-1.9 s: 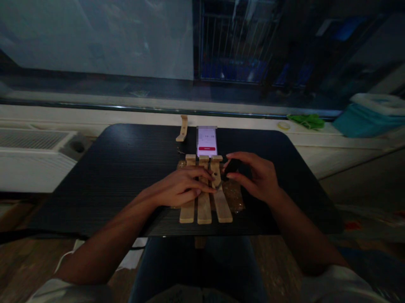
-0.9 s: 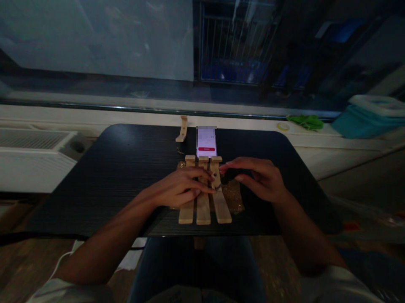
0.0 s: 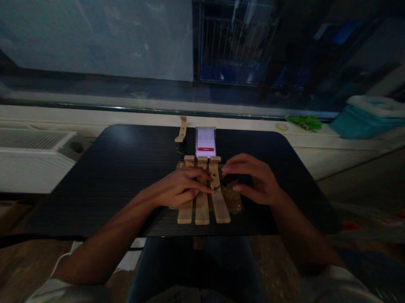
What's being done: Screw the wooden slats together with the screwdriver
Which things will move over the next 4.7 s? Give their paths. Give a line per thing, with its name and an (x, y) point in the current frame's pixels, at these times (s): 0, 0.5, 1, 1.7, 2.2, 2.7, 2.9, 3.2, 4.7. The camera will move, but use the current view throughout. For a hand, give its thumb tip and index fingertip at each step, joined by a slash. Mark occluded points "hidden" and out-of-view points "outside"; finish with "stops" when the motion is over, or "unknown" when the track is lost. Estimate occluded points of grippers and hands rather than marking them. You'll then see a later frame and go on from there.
black-handled screwdriver: (232, 178) (233, 177) (232, 177) (233, 174) (233, 175) (232, 171) (232, 171) (231, 170) (229, 167)
right hand: (231, 188)/(221, 173) (231, 184)/(225, 169) (227, 185)/(227, 170) (225, 183)/(231, 168) (233, 180)/(222, 167) (227, 177)/(222, 163) (225, 175)/(221, 161) (224, 175)/(220, 156) (223, 174)/(218, 158)

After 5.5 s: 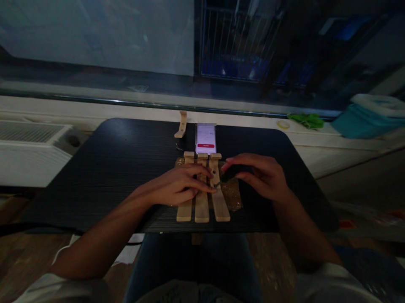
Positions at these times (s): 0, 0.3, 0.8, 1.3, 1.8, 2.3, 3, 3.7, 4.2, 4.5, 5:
black-handled screwdriver: (232, 172) (233, 174) (234, 174) (233, 173) (233, 171) (234, 171) (234, 176) (235, 180) (235, 177) stops
right hand: (234, 176)/(223, 162) (232, 179)/(228, 164) (224, 183)/(229, 165) (236, 179)/(224, 160) (225, 178)/(222, 165) (225, 179)/(226, 167) (235, 184)/(227, 164) (229, 188)/(225, 176) (233, 186)/(229, 172) (231, 186)/(236, 170) (241, 178)/(226, 164)

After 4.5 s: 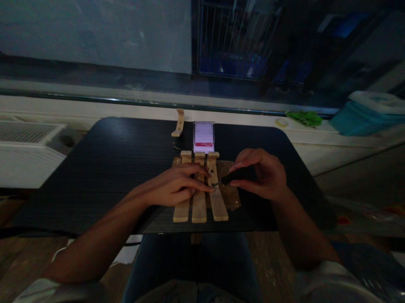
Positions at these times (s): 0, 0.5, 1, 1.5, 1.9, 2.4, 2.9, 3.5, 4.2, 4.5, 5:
right hand: (229, 186)/(234, 169) (239, 177)/(223, 164) (233, 176)/(227, 164) (226, 183)/(226, 171) (234, 180)/(223, 166) (230, 184)/(226, 167) (225, 184)/(229, 166) (234, 180)/(226, 161) (227, 184)/(235, 167) (226, 183)/(228, 168) (235, 178)/(224, 163)

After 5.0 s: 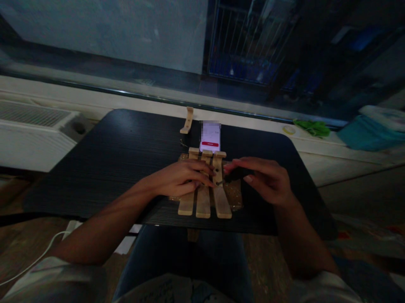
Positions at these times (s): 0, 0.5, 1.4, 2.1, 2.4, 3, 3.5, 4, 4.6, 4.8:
right hand: (242, 179)/(234, 162) (234, 183)/(237, 167) (240, 180)/(235, 160) (230, 183)/(242, 168) (237, 185)/(237, 167) (233, 184)/(237, 166) (231, 184)/(235, 170) (239, 180)/(239, 166) (231, 182)/(234, 170) (231, 183)/(232, 170)

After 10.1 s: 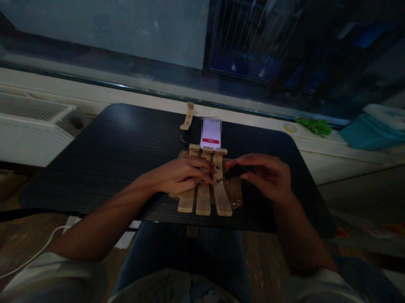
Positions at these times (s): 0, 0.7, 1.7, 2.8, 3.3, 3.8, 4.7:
right hand: (238, 178)/(237, 163) (232, 177)/(234, 164) (231, 174)/(236, 161) (229, 176)/(238, 159) (237, 175)/(233, 158) (230, 175)/(240, 159) (231, 177)/(236, 160)

